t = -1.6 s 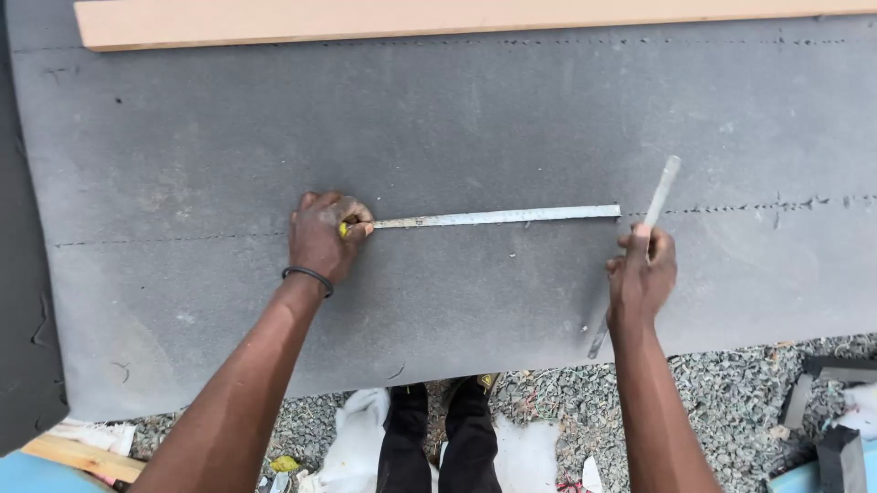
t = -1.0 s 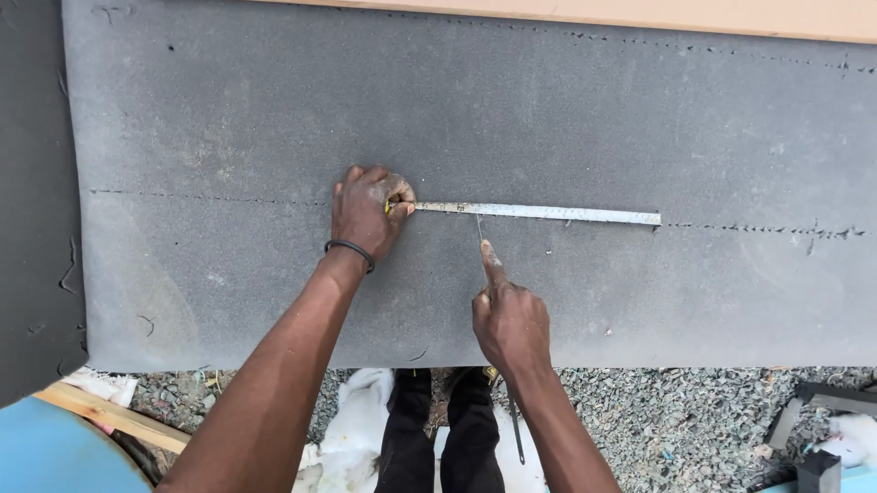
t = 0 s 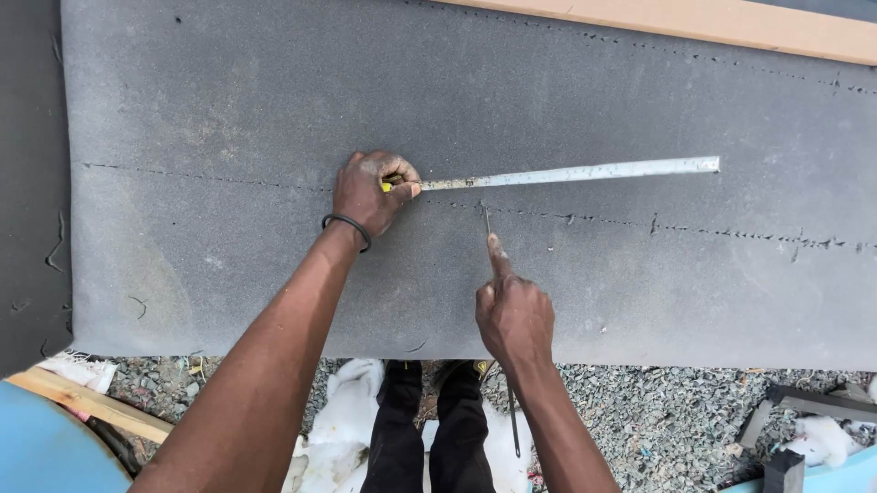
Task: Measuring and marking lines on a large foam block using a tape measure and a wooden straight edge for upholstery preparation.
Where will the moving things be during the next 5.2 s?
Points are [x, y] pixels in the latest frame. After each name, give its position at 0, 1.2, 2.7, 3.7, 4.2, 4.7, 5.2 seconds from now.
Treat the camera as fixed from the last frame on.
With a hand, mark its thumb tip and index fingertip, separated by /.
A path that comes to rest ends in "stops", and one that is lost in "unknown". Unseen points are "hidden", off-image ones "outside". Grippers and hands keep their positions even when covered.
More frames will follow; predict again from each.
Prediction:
yellow tape measure: [392, 185] [393, 183] [392, 185] [299, 187] [215, 180] [197, 174] [204, 175]
thin metal hacksaw blade: [502, 326] [508, 319] [524, 291] [531, 296] [527, 300] [529, 302] [534, 284]
left hand: [416, 189]/[414, 186] [416, 187]/[414, 185] [413, 190]/[413, 186] [322, 189]/[315, 183] [233, 181]/[234, 174] [220, 176]/[224, 174] [228, 183]/[226, 174]
right hand: [500, 289]/[499, 248] [505, 298]/[522, 256] [480, 270]/[502, 283] [485, 272]/[506, 289] [491, 275]/[512, 295] [509, 270]/[515, 297] [513, 248]/[515, 283]

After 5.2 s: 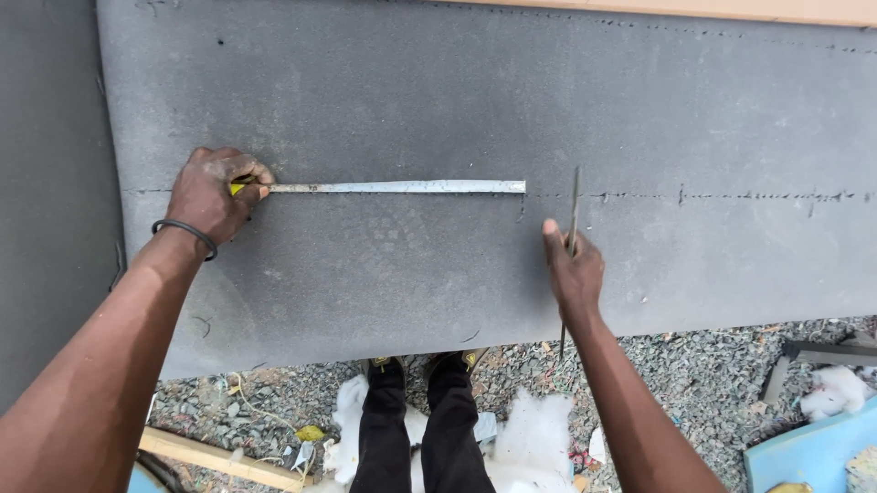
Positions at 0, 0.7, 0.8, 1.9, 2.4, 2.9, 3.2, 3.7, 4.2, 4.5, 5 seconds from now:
yellow tape measure: [243, 186] [254, 187] [256, 186] [254, 182] [257, 183] [253, 175] [242, 172] [242, 170] [239, 168] [236, 169] [244, 177]
thin metal hacksaw blade: [570, 257] [547, 218] [548, 217] [334, 309] [332, 308] [330, 308] [335, 306] [340, 323] [342, 319] [346, 286] [483, 286]
right hand: [548, 225]/[551, 259] [512, 191]/[523, 198] [515, 190]/[525, 197] [324, 272]/[333, 242] [319, 268]/[325, 233] [320, 268]/[323, 239] [326, 262]/[328, 232] [328, 277]/[329, 244] [333, 280]/[333, 247] [323, 249]/[329, 215] [470, 271]/[473, 285]

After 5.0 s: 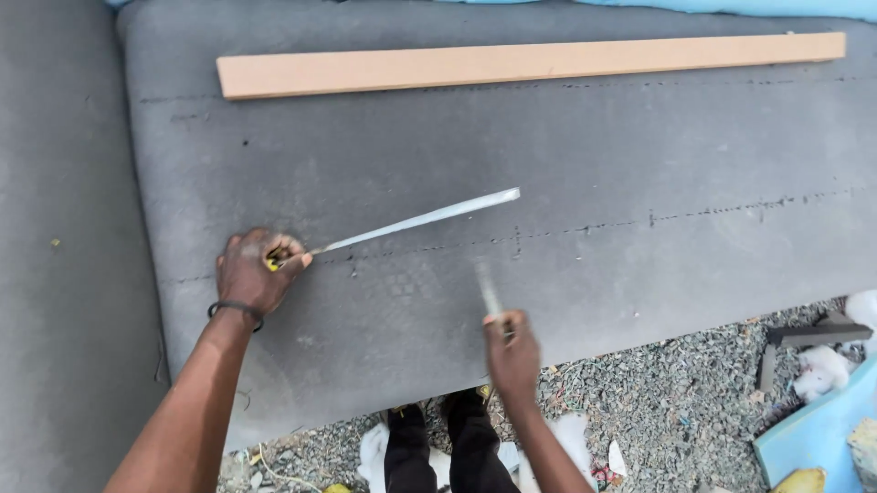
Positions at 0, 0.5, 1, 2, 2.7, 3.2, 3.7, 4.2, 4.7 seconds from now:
yellow tape measure: [278, 259] [268, 263] [439, 174] [571, 32] [541, 32] outside [538, 3] [610, 117] [674, 114]
thin metal hacksaw blade: [504, 329] [597, 276] [597, 272] [595, 266] [592, 267] [592, 267] [593, 264] [647, 238] [718, 134]
long wooden straight edge: [555, 62] [555, 62] [555, 62] [555, 62] [520, 70] [528, 31] [515, 35] [499, 44] [499, 44]
left hand: [308, 258]/[301, 260] [296, 258]/[285, 260] [462, 170]/[451, 165] [576, 22]/[575, 22] [566, 79]/[536, 28] [558, 28]/outside [551, 27]/outside [643, 111]/[629, 95] [675, 123]/[682, 99]
right hand: [491, 317]/[494, 329] [560, 278]/[592, 272] [568, 276]/[591, 272] [566, 268]/[589, 272] [559, 269]/[586, 273] [560, 269]/[586, 273] [560, 265]/[588, 272] [618, 232]/[631, 249] [692, 108]/[680, 114]

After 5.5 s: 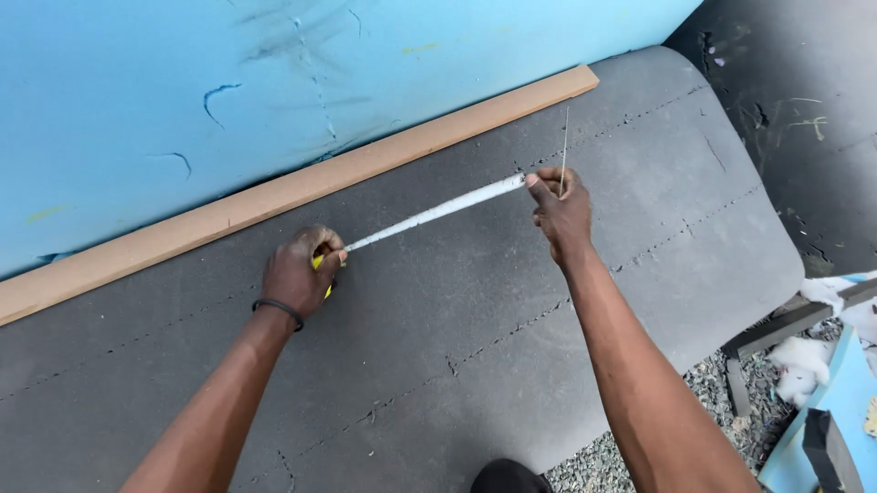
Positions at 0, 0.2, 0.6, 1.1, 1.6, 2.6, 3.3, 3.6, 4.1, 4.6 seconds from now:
yellow tape measure: [323, 263] [337, 236] [348, 232] [349, 234] [350, 234] [345, 228] [338, 231] [238, 297] [156, 320] [165, 318]
thin metal hacksaw blade: [562, 192] [565, 247] [558, 279] [558, 281] [513, 269] [423, 276] [439, 301] [492, 339] [439, 363] [342, 383]
left hand: [344, 257]/[340, 249] [352, 230]/[348, 229] [362, 231]/[360, 226] [367, 233]/[360, 229] [367, 230]/[360, 230] [364, 223]/[359, 225] [360, 227]/[354, 226] [265, 291]/[257, 286] [187, 313]/[179, 308] [192, 309]/[183, 307]
right hand: [530, 174]/[543, 174] [556, 216]/[542, 247] [535, 247]/[543, 276] [533, 247]/[544, 278] [507, 260]/[509, 272] [423, 281]/[403, 257] [436, 299]/[427, 270] [483, 326]/[481, 318] [429, 352]/[425, 341] [328, 373]/[328, 360]

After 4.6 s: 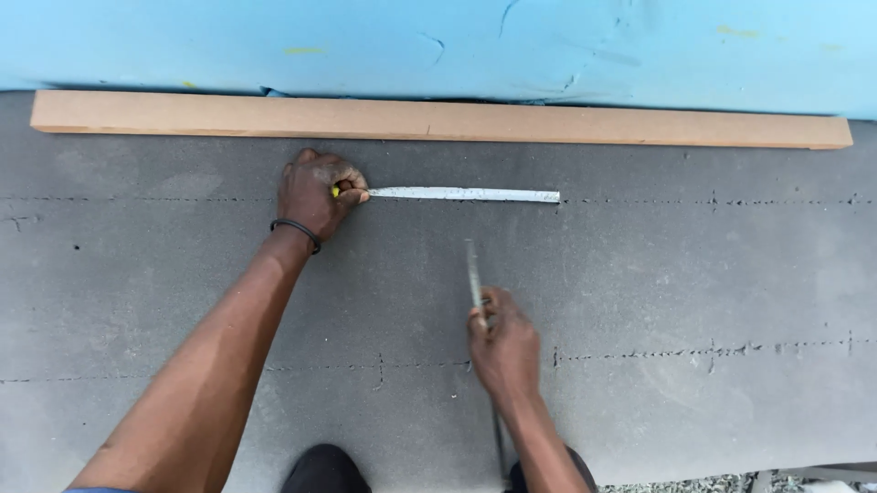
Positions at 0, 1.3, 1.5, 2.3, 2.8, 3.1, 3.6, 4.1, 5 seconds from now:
yellow tape measure: [341, 190] [349, 189] [348, 187] [346, 186] [343, 185] [338, 178] [346, 174] stops
thin metal hacksaw blade: [484, 329] [391, 308] [393, 313] [392, 314] [458, 352] [466, 340] [473, 338] stops
left hand: [365, 193]/[359, 187] [368, 194]/[357, 193] [367, 195]/[359, 193] [365, 191]/[360, 189] [370, 192]/[366, 185] [368, 188]/[364, 181] [377, 183]/[364, 181] stops
right hand: [477, 314]/[475, 300] [383, 265]/[385, 254] [384, 276]/[386, 263] [381, 278]/[383, 264] [456, 325]/[458, 333] [435, 322]/[461, 337] stops

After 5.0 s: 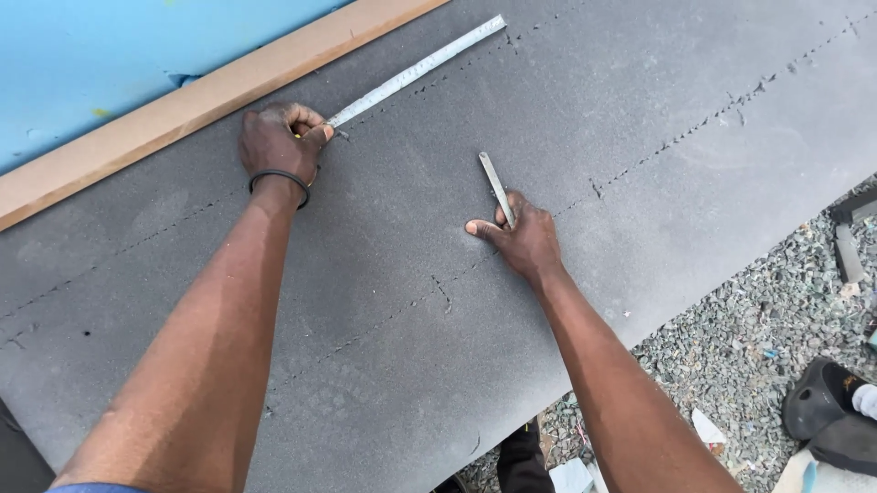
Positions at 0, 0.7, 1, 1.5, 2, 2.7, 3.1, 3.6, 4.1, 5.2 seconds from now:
yellow tape measure: [302, 131] [302, 132] [302, 132] [301, 130] [301, 131] [306, 136] [303, 138] [284, 173] [152, 228] [109, 266]
left hand: [328, 132]/[323, 129] [328, 131]/[324, 128] [328, 132]/[325, 129] [330, 128]/[324, 130] [329, 126]/[324, 130] [330, 136]/[327, 132] [325, 134]/[323, 130] [311, 152]/[308, 146] [185, 216]/[175, 208] [152, 246]/[137, 248]

